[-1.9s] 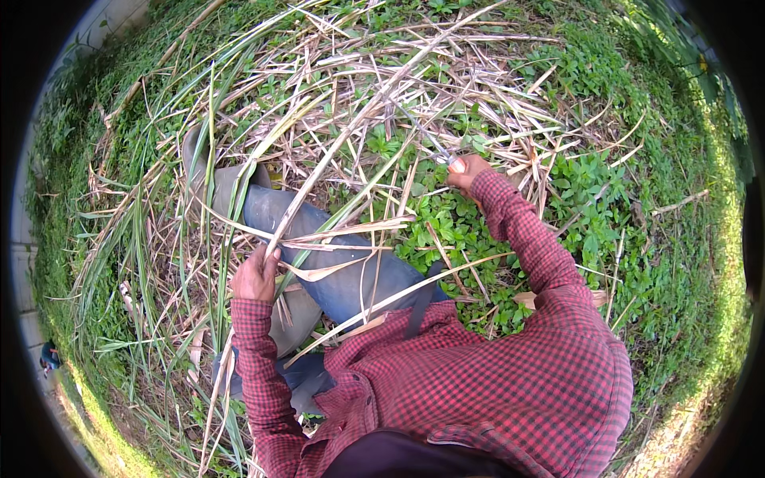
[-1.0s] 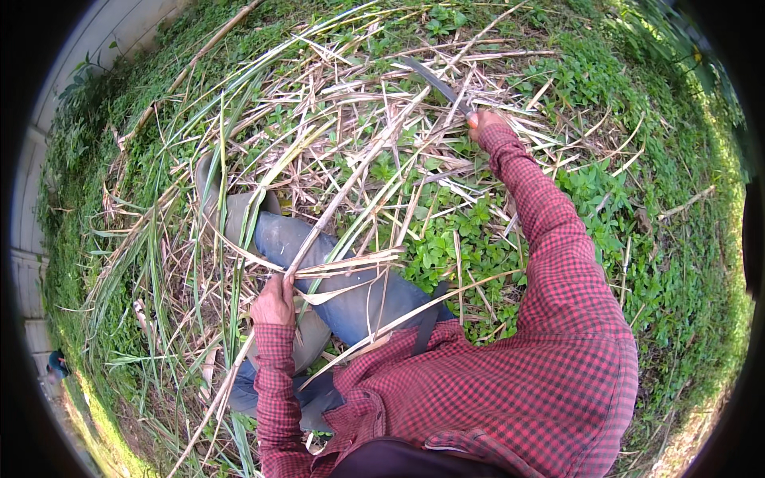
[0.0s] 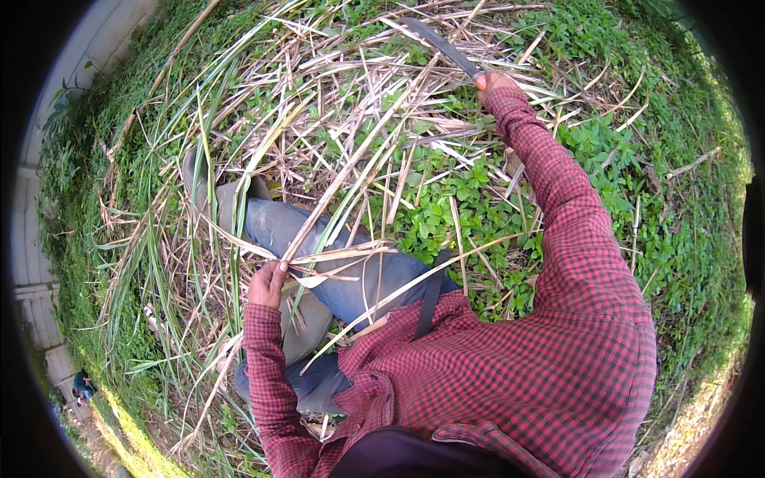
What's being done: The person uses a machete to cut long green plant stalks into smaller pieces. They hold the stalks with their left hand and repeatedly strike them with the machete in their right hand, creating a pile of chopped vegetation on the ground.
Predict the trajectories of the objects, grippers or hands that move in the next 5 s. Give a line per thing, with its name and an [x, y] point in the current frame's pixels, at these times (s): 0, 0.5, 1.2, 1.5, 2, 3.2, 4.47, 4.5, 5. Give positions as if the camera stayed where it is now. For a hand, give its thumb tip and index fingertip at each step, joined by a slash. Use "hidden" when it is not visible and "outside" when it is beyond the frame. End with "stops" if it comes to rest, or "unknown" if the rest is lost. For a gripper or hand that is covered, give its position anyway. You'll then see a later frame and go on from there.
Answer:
machete with orange handle: [455, 55] [496, 39] [419, 101] [398, 114] [399, 88] [392, 157] [477, 66] [460, 68] [508, 58]
long tan cane stalk: [327, 197] [338, 176] [265, 245] [289, 243] [371, 186] [335, 172] [342, 189] [341, 188] [346, 192]
left hand: [284, 264]/[285, 277] [279, 271]/[282, 288] [242, 297]/[224, 285] [228, 344]/[224, 347] [275, 365]/[272, 370] [323, 200]/[313, 203] [298, 269]/[294, 272] [298, 272]/[295, 276] [287, 285]/[301, 296]
right hand: [481, 95]/[487, 83] [512, 78]/[521, 70] [457, 148]/[464, 128] [416, 160]/[419, 148] [390, 146]/[391, 135] [443, 198]/[446, 174] [501, 97]/[507, 89] [495, 105]/[499, 94] [512, 101]/[524, 97]

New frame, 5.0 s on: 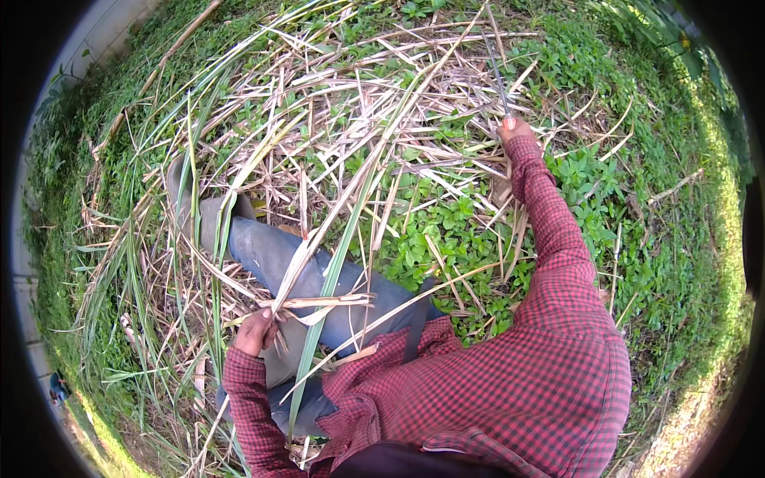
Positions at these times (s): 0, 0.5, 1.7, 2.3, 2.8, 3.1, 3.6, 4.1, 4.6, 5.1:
machete with orange handle: [500, 86] [357, 225] [414, 94] [358, 202] [378, 175] [442, 83] [460, 72] [390, 115] [362, 172] [404, 124]
long tan cane stalk: [331, 215] [300, 222] [313, 238] [293, 237] [310, 235] [316, 230] [308, 225] [279, 251] [285, 268] [297, 244]
left hand: [269, 307]/[282, 318] [273, 303]/[266, 297] [275, 352]/[269, 348] [270, 296]/[262, 290] [272, 317]/[264, 310] [259, 362]/[253, 358] [254, 381]/[255, 384] [276, 267]/[256, 246] [274, 298]/[267, 302] [283, 275]/[277, 278]
right hand: [500, 129]/[512, 125] [414, 236]/[414, 214] [457, 128]/[461, 115] [418, 210]/[414, 187] [441, 195]/[438, 169] [469, 128]/[476, 112] [474, 118]/[488, 107] [436, 154]/[440, 135] [415, 211]/[415, 184] [438, 169]/[444, 148]

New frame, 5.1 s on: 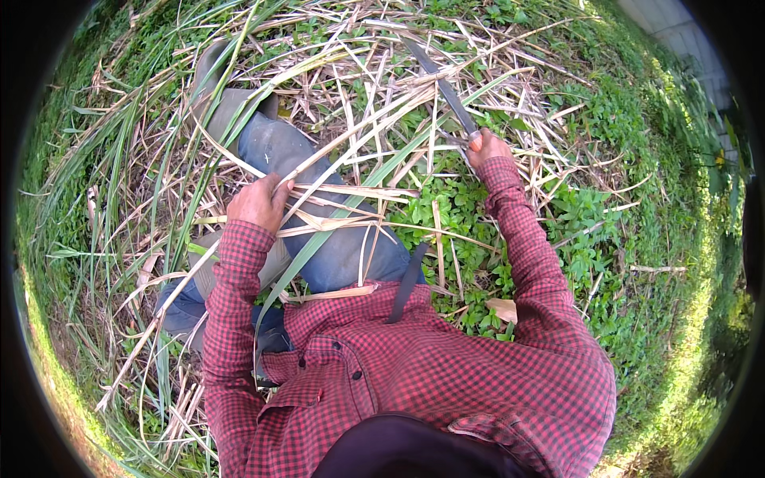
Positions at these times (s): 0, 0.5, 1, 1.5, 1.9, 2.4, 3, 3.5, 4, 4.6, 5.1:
machete with orange handle: [451, 98] [477, 91] [465, 94] [465, 88] [367, 132] [393, 131] [421, 107] [411, 127] [443, 99] [435, 88] hidden
long tan cane stalk: [314, 158] [311, 171] [300, 147] [309, 156] [325, 130] [366, 99] [330, 124] [323, 135] [298, 147] [253, 137] [189, 14]
left hand: [287, 183]/[277, 186] [238, 240]/[229, 239] [244, 195]/[238, 206] [240, 229]/[239, 247] [259, 195]/[255, 210] [269, 187]/[263, 210] [249, 202]/[243, 231] [243, 211]/[240, 235] [212, 230]/[207, 224] [160, 215]/[176, 187] [53, 191]/[69, 150]
right hand: [465, 150]/[477, 135] [486, 142]/[498, 132] [476, 145]/[488, 135] [479, 138]/[491, 127] [416, 173]/[428, 158] [437, 156]/[441, 137] [466, 139]/[472, 125] [457, 153]/[463, 136] [457, 152]/[469, 138] [446, 137]/[458, 124] unknown

